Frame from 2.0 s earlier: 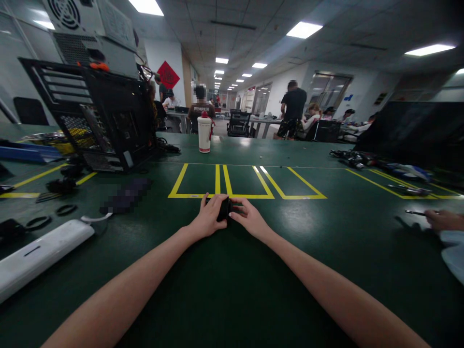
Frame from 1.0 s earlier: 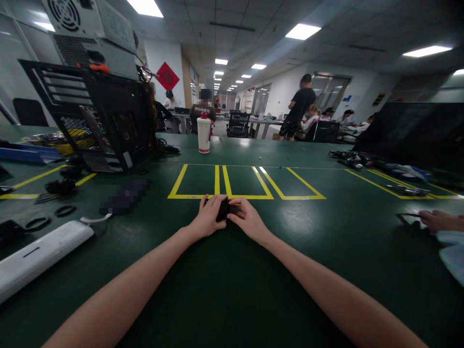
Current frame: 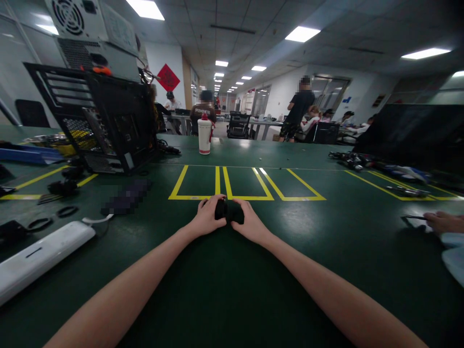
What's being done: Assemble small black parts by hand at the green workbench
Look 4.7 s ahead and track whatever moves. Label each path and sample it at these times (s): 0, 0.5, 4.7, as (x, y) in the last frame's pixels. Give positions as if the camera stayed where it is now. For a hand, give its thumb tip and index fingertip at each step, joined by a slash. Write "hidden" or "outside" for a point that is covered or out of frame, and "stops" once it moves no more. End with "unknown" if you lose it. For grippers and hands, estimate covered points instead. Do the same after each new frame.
black mouse cover: (234, 212) (243, 217) hidden
right hand: (235, 222)/(233, 201) (238, 223)/(238, 207) (287, 254)/(279, 244)

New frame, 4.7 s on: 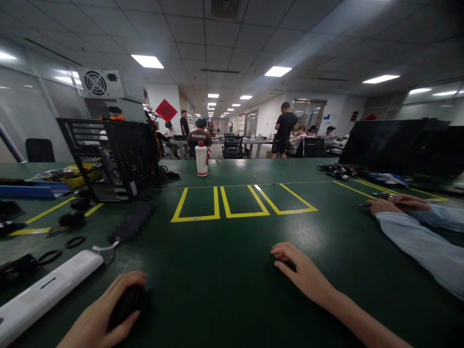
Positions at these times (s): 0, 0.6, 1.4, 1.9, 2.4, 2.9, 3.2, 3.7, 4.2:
right hand: (280, 263)/(273, 255) (237, 219)/(233, 215) (236, 220)/(235, 214) (236, 221)/(233, 216) (236, 225)/(233, 216) (235, 224)/(233, 217) (235, 220)/(233, 216) (236, 220)/(233, 216) (233, 227)/(231, 219)

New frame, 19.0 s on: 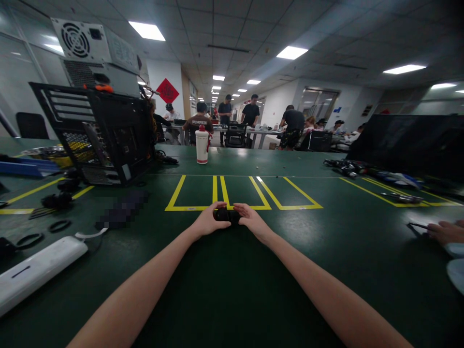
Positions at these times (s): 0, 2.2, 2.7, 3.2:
right hand: (239, 222)/(234, 205) (251, 245)/(245, 231) (284, 229)/(279, 222) (277, 234)/(272, 228)

